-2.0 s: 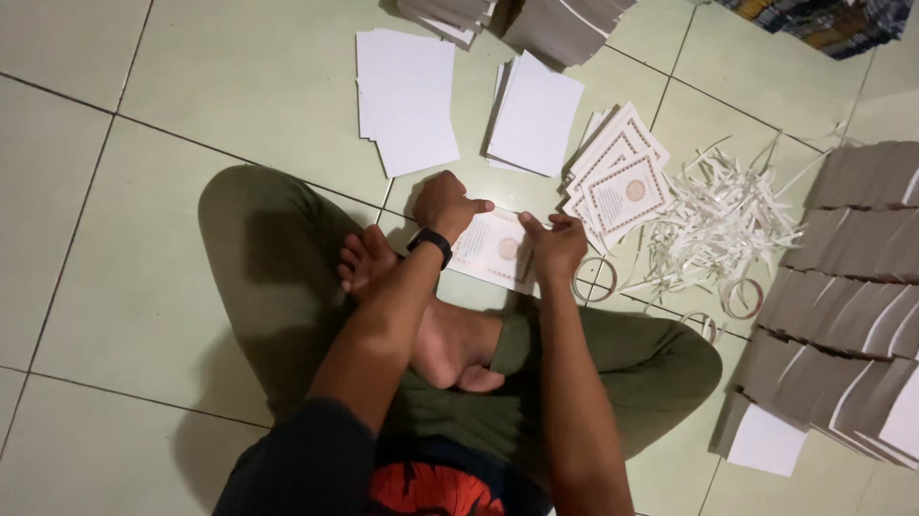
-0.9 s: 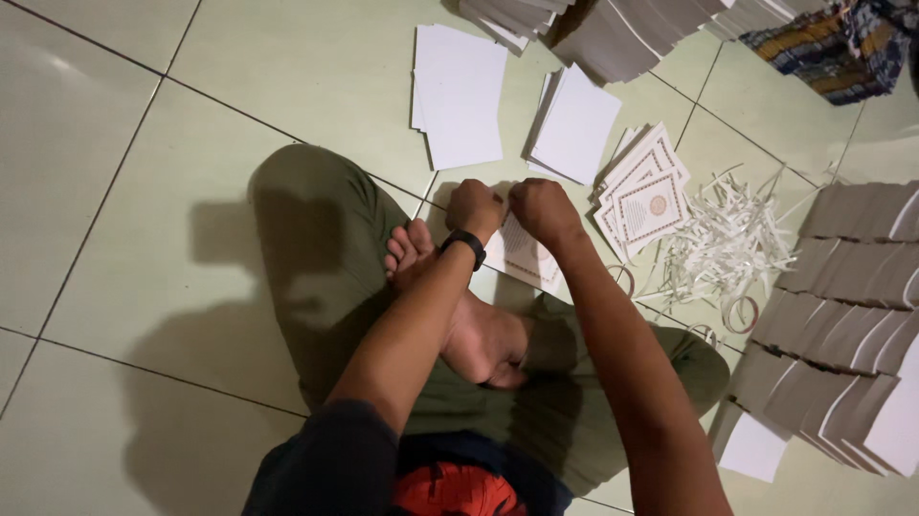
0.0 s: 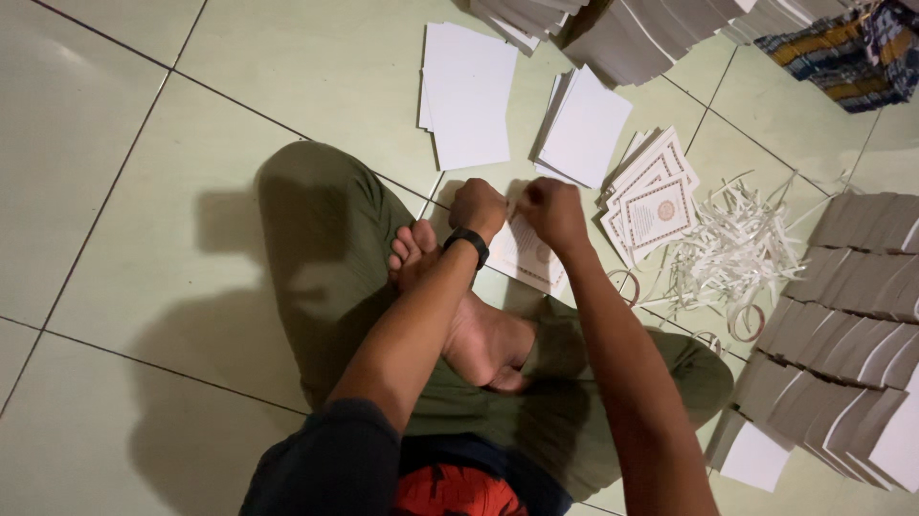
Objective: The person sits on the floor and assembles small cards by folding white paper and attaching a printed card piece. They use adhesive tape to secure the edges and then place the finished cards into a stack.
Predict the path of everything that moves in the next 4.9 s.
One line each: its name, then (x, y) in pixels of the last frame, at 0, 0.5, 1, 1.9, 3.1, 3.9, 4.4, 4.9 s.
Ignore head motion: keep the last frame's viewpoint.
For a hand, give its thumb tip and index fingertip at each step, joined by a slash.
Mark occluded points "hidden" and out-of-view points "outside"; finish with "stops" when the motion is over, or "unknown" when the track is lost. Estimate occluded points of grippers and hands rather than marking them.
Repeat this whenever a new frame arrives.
folded white sheet with gold print inside: (584, 126) (584, 126) (584, 126) (638, 243) (493, 325) (510, 295) (510, 290) (523, 319)
white tape backing strip: (514, 202) (732, 294) (720, 304) hidden hidden hidden hidden hidden
left hand: (498, 200)/(497, 208) (509, 194)/(519, 181) (550, 172)/(597, 156) (602, 265)/(602, 248) (460, 268)/(470, 252) (447, 239)/(450, 256) (477, 278)/(480, 264) (496, 296)/(501, 288)
right hand: (522, 203)/(529, 197) (760, 287)/(752, 283) (739, 282)/(739, 284) (693, 278)/(649, 256) (505, 374)/(524, 338) (532, 360)/(551, 332) (534, 355)/(554, 327) (560, 359)/(547, 350)

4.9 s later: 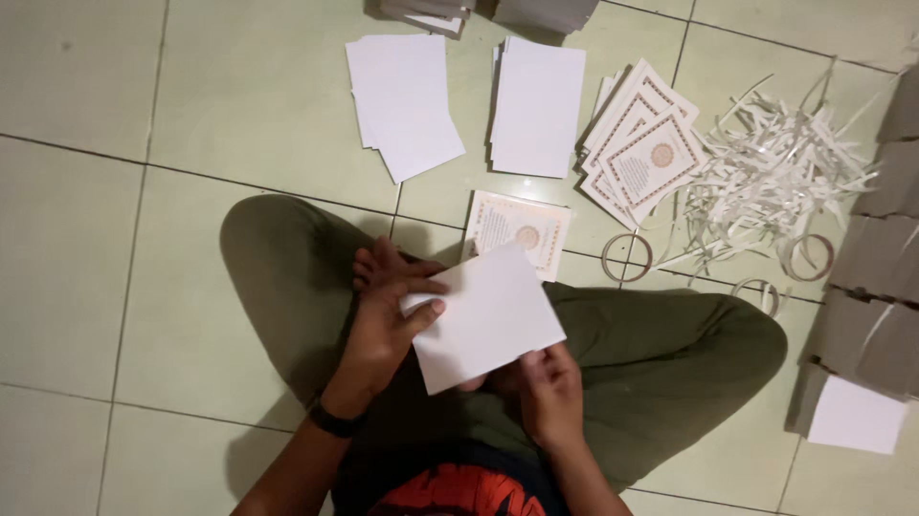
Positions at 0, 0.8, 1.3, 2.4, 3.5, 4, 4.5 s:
folded white sheet with gold print inside: (482, 317) (520, 239) (523, 232) stops
left hand: (439, 301)/(446, 292) (478, 208)/(474, 196) (477, 198)/(475, 190) (472, 202)/(466, 196) stops
right hand: (538, 349)/(529, 340) (553, 244)/(570, 229) (569, 239)/(571, 239) (563, 233)/(574, 227) stops

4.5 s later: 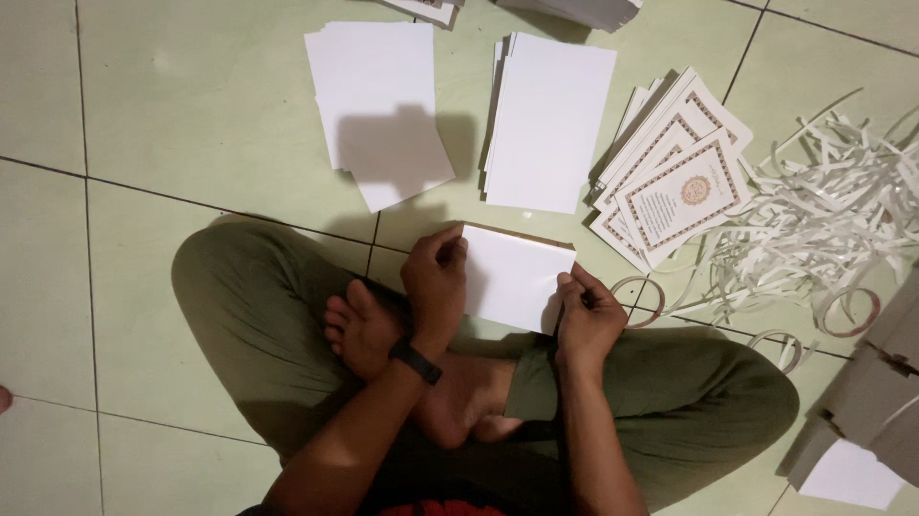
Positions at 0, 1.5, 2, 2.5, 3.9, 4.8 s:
thick booklet with round emblem: (517, 275) (512, 272) (504, 274) (511, 279) (544, 317) (524, 421)
folded white sheet with gold print inside: (515, 280) (511, 273) (501, 270) (511, 274) (542, 321) (520, 479)
left hand: (461, 238)/(457, 227) (472, 223)/(461, 214) (490, 231)/(464, 221) (454, 234)/(458, 240) (485, 325)/(495, 305) (442, 418)/(437, 397)
right hand: (563, 275)/(574, 266) (553, 267)/(579, 260) (519, 234)/(572, 247) (583, 250)/(573, 256) (557, 316)/(580, 301) outside

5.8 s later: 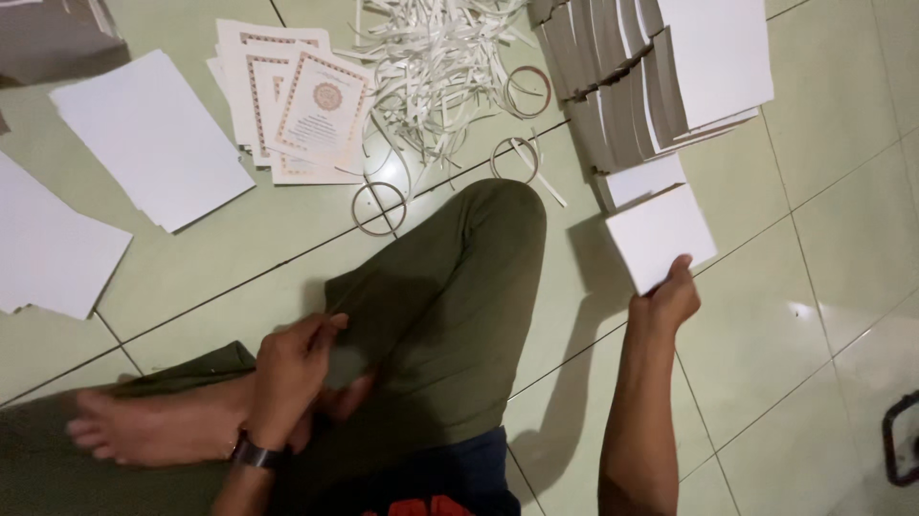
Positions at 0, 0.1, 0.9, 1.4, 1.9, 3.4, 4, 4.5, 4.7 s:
thick booklet with round emblem: (661, 238) (668, 215) (647, 191) stops
left hand: (330, 325)/(344, 323) (340, 315)/(341, 324) (333, 300)/(321, 314) (333, 300)/(324, 314) (344, 295)/(335, 297) (326, 304)/(331, 302) (209, 360)/(186, 368) (208, 294)/(221, 255) (29, 359)/(112, 281)
right hand: (680, 254)/(670, 257) (687, 232)/(680, 239) (397, 171)/(399, 133) outside outside outside outside outside (127, 429)/(105, 380)

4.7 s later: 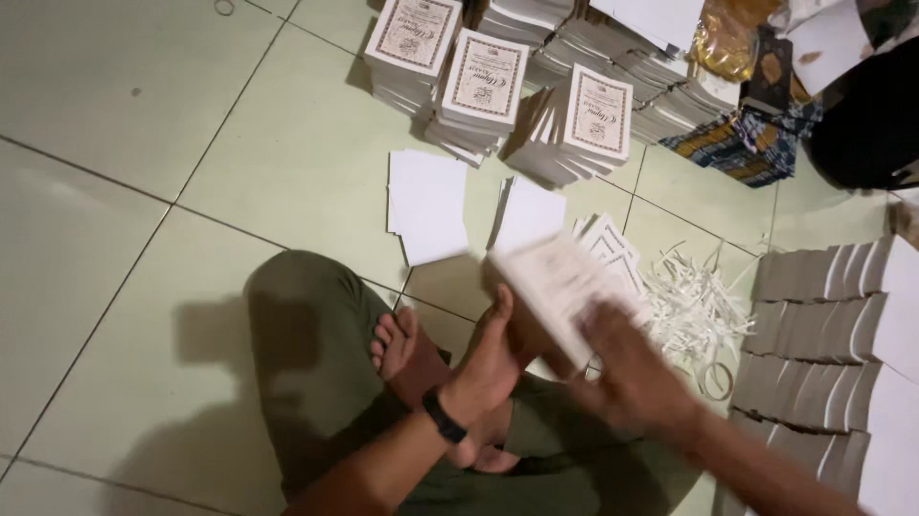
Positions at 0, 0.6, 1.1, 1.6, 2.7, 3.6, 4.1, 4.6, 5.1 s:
small stack of printed booklets: (563, 294) (442, 285) (327, 175) (333, 181) (325, 181) stops
thick booklet with Arabic text page: hidden hidden hidden hidden (622, 445) (712, 499) (705, 500) (695, 511) outside
left hand: (507, 289)/(534, 284) (417, 265)/(408, 228) (321, 146)/(300, 152) (312, 172)/(282, 143) (532, 386)/(532, 330) (574, 451)/(589, 379) (572, 459)/(585, 386) (562, 465)/(579, 394) (586, 472)/(585, 409)
right hand: (587, 375)/(576, 340) (486, 292)/(505, 236) (315, 162)/(355, 163) (343, 195)/(365, 184) (552, 437)/(586, 390) (637, 427)/(640, 424) (638, 434)/(643, 434) (628, 429)/(632, 434) (667, 415)/(670, 416)

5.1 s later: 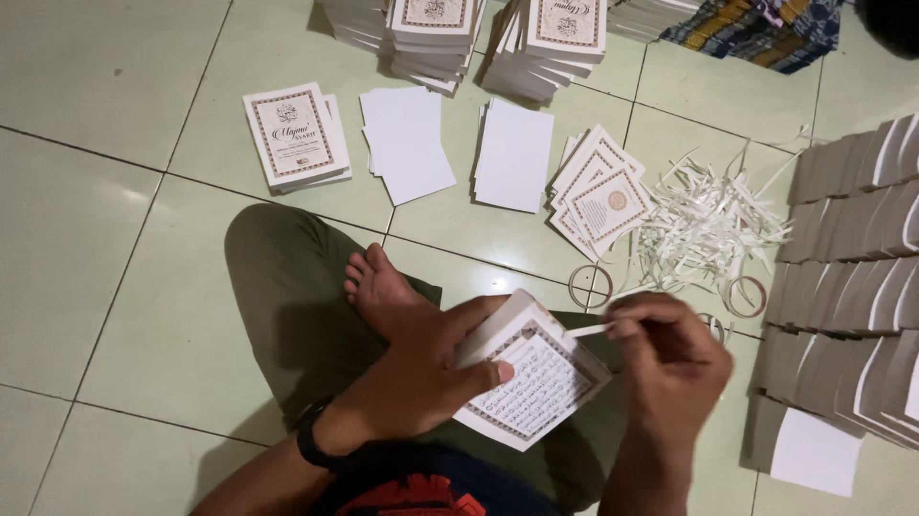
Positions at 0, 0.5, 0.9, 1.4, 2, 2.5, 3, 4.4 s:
thick booklet with Arabic text page: (528, 376) (501, 259) (520, 255) (493, 261) stops
white tape backing strip: (589, 330) (719, 270) (720, 260) hidden hidden hidden hidden hidden
folded white sheet with gold print inside: (412, 158) (412, 158) (412, 158) (410, 152) (407, 150) (508, 236) (494, 264) (443, 337)
left hand: (511, 370)/(525, 315) (472, 251)/(470, 233) (484, 248)/(485, 235) (427, 203)/(424, 170) (399, 177)/(398, 163) (461, 276)/(448, 255) (449, 308)/(449, 283) (388, 289)/(413, 300)
right hand: (622, 317)/(623, 317) (739, 265)/(731, 262) (738, 267)/(726, 259) (715, 248)/(711, 249) (714, 254)/(715, 244) (554, 258)/(577, 234) (539, 279)/(519, 264) (454, 377)/(426, 342)

